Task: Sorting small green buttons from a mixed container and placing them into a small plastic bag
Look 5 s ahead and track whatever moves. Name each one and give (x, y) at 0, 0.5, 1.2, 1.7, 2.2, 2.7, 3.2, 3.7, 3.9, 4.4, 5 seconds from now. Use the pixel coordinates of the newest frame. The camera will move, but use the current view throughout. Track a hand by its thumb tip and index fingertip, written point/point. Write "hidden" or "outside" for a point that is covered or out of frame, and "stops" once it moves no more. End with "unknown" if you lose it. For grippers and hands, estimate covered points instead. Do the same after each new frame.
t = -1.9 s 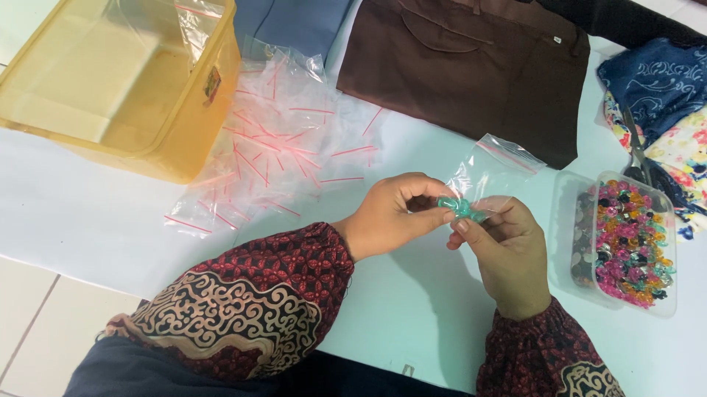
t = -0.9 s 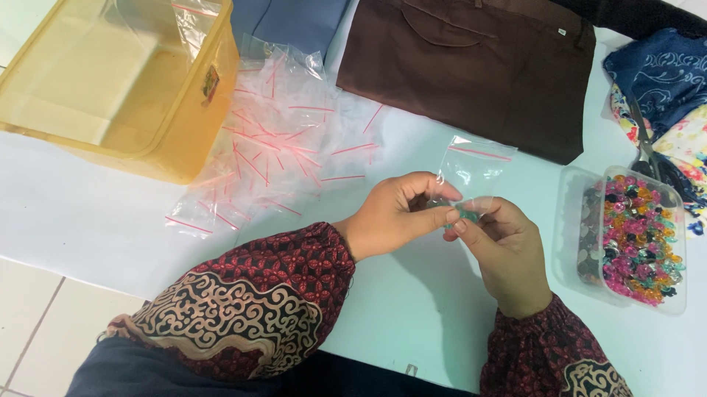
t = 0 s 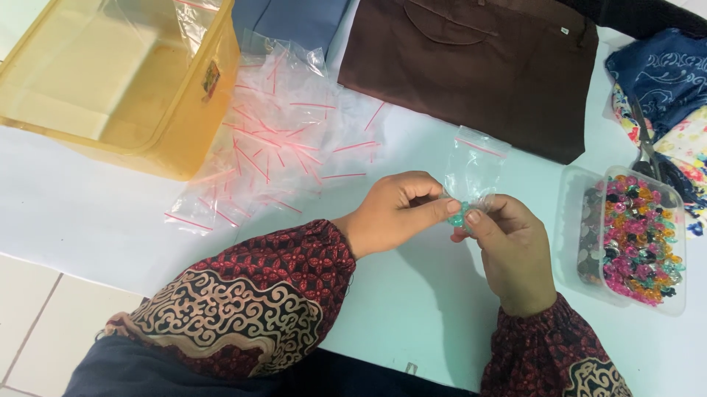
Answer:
small zip bag of green buttons: (473, 178) (472, 186) (467, 184) (459, 187) (463, 199) (460, 196) (458, 200) (456, 204) (453, 210) stops
left hand: (451, 204)/(446, 207) (452, 212)/(455, 201) (440, 187)/(455, 185) (426, 182)/(441, 161) (428, 192)/(445, 174) (446, 217)/(462, 180) (439, 201)/(470, 176) (440, 198)/(460, 189) (441, 200)/(460, 189) (450, 202)/(456, 200) (444, 183)/(453, 190)
right hand: (466, 214)/(470, 213) (469, 218)/(472, 207) (484, 207)/(486, 201) (477, 211)/(487, 188) (466, 204)/(467, 203) (472, 209)/(465, 209) (473, 202)/(473, 191) (458, 209)/(467, 206) (455, 213)/(467, 207) (469, 207)/(472, 204) (478, 201)/(468, 203)

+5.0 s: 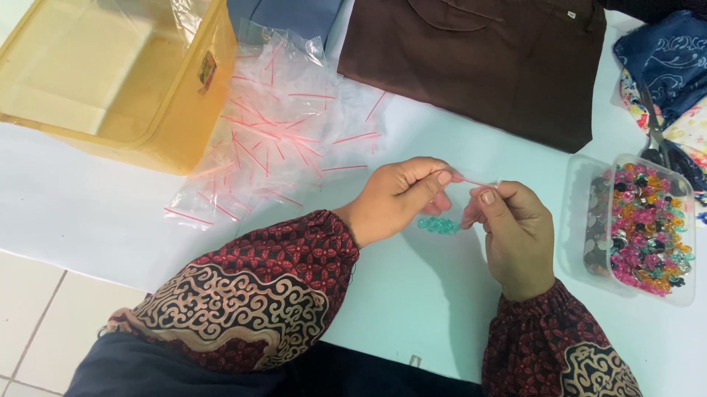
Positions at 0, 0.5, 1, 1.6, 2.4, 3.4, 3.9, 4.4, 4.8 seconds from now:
small zip bag of green buttons: (455, 202) (437, 207) (432, 209) (430, 208) (433, 206) (428, 204) (427, 206) (424, 209) (420, 215)
left hand: (446, 175)/(456, 181) (424, 169)/(426, 133) (428, 237)/(424, 224) (415, 243)/(414, 223) (396, 244)/(417, 214) (395, 233)/(408, 224) (397, 232)/(401, 226) (401, 222)/(390, 220) (406, 206)/(410, 170)
right hand: (481, 192)/(470, 195) (449, 215)/(456, 184) (441, 245)/(435, 217) (435, 249)/(434, 220) (481, 218)/(453, 192) (447, 234)/(441, 192) (446, 217)/(443, 194) (442, 225)/(444, 196) (439, 210)/(448, 182)

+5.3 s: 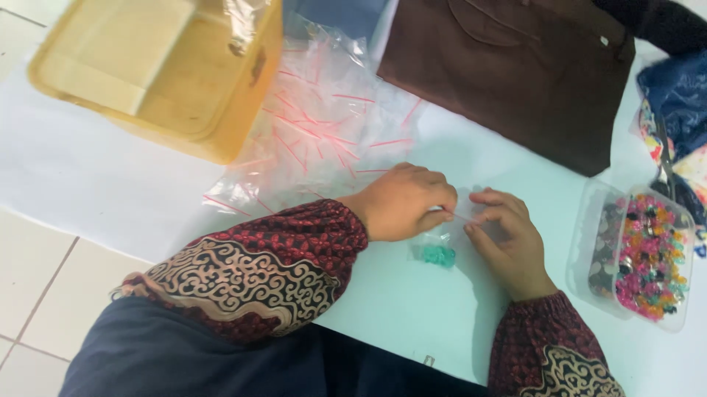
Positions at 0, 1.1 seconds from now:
small zip bag of green buttons: (444, 234) (282, 28)
left hand: (450, 217)/(444, 209) (129, 40)/outside
right hand: (467, 225)/(477, 226) outside

